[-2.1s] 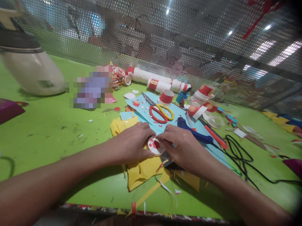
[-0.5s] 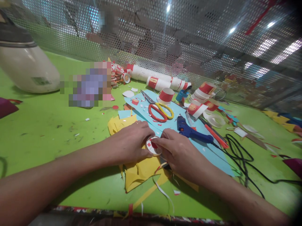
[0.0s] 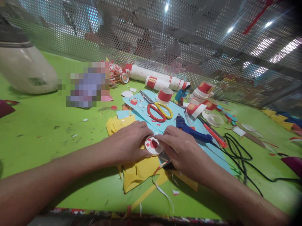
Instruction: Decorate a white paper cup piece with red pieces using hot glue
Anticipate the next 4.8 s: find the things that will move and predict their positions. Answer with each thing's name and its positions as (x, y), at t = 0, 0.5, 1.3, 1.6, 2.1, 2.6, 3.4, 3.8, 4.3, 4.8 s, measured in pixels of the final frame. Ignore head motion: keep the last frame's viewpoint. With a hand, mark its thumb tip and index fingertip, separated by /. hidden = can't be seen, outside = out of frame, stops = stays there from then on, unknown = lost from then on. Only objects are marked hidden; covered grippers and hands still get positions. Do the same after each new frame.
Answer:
white paper cup disc with red pieces: (153, 146) (153, 145) (153, 146) (153, 146) (154, 145) (154, 146) (153, 146) (153, 146) (153, 146) (156, 140)
left hand: (152, 152)/(147, 145) (151, 152)/(147, 144) (151, 152)/(149, 145) (151, 151)/(151, 145) (152, 152)/(149, 145) (152, 152)/(150, 144) (153, 152)/(148, 146) (152, 151)/(147, 146) (152, 153)/(147, 146) (151, 147)/(153, 134)
right hand: (162, 142)/(155, 145) (158, 146)/(153, 149) (158, 147)/(151, 149) (158, 147)/(153, 150) (168, 137)/(160, 140) (162, 143)/(157, 147) (159, 146)/(150, 146) (158, 147)/(150, 148) (160, 144)/(154, 147) (167, 132)/(163, 134)

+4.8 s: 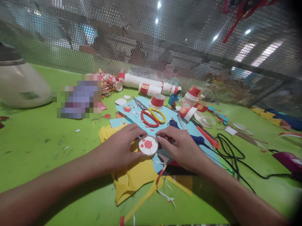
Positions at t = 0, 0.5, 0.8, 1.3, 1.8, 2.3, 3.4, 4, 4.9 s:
dark blue hot glue gun: (186, 134) (186, 134) (186, 134) (179, 131) (179, 132) (191, 126) (181, 141) stops
small white paper strip: hidden hidden hidden hidden hidden (164, 119) (153, 139) (153, 141) (143, 143)
left hand: (145, 153)/(146, 140) (147, 148)/(149, 136) (148, 152)/(153, 136) (148, 157)/(146, 143) (148, 160)/(148, 141) (148, 157)/(148, 145) (148, 144)/(151, 132) (146, 142)/(151, 141) (145, 145)/(147, 138)
right hand: (159, 137)/(156, 139) (156, 138)/(151, 136) (157, 139)/(150, 136) (180, 135)/(177, 134) (186, 139)/(178, 131) (190, 134)/(187, 138) (182, 145)/(178, 156) (181, 147)/(177, 156) (181, 146)/(180, 156)

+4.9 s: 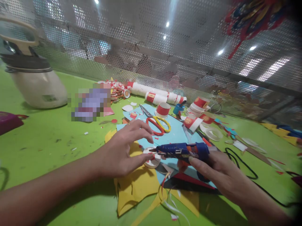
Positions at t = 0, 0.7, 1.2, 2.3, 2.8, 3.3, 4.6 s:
dark blue hot glue gun: (186, 153) (185, 144) (185, 148) (186, 150) stops
small white paper strip: (149, 151) (156, 151) hidden (225, 196) hidden hidden hidden
left hand: (150, 153)/(153, 146) (146, 153)/(153, 156) (153, 147)/(150, 149) (154, 155)/(155, 159) (150, 144)/(154, 143) (155, 149)/(155, 151) (157, 147)/(150, 155)
right hand: (187, 158)/(186, 168) (192, 150)/(184, 137) (187, 152)/(181, 143) (254, 219)/(252, 216) unknown

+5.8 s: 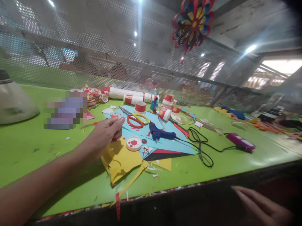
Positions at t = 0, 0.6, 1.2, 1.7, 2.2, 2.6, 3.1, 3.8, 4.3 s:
dark blue hot glue gun: (160, 133) (160, 133) (160, 133) (160, 133) (160, 133) (159, 133) (161, 133) (165, 119) (161, 132)
left hand: (129, 118)/(117, 131) (132, 125)/(124, 135) (133, 136)/(128, 136) (133, 128)/(123, 138) (127, 124)/(124, 127) (124, 120)/(117, 133) (135, 144)/(133, 122) (133, 149)/(133, 125) (125, 142)/(130, 120)

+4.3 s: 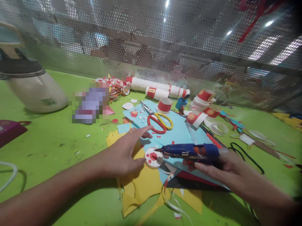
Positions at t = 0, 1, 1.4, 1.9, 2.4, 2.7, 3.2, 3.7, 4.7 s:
dark blue hot glue gun: (193, 154) (194, 153) (194, 154) (196, 154) (196, 153) (194, 152) (194, 152) (192, 151) (183, 153)
left hand: (143, 157)/(152, 127) (129, 128)/(131, 122) (128, 130)/(132, 122) (131, 128)/(136, 122) (132, 128)/(139, 119) (132, 128)/(139, 123) (132, 128)/(139, 121) (130, 127)/(134, 122) (146, 147)/(147, 149)
right hand: (194, 165)/(190, 164) (199, 164)/(192, 163) (196, 164)/(191, 163) (199, 167)/(194, 167) (199, 165)/(193, 165) (198, 164)/(192, 165) (196, 163)/(191, 163) (194, 163)/(190, 164) (186, 162)/(194, 171)

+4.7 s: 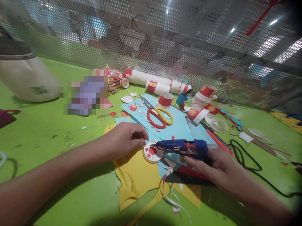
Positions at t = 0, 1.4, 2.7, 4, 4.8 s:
dark blue hot glue gun: (184, 148) (182, 147) (184, 147) (198, 146) (200, 145)
right hand: (186, 158)/(194, 167) (184, 155)/(198, 168) (185, 155)/(193, 166) (201, 159)/(200, 163) (201, 157)/(198, 159)

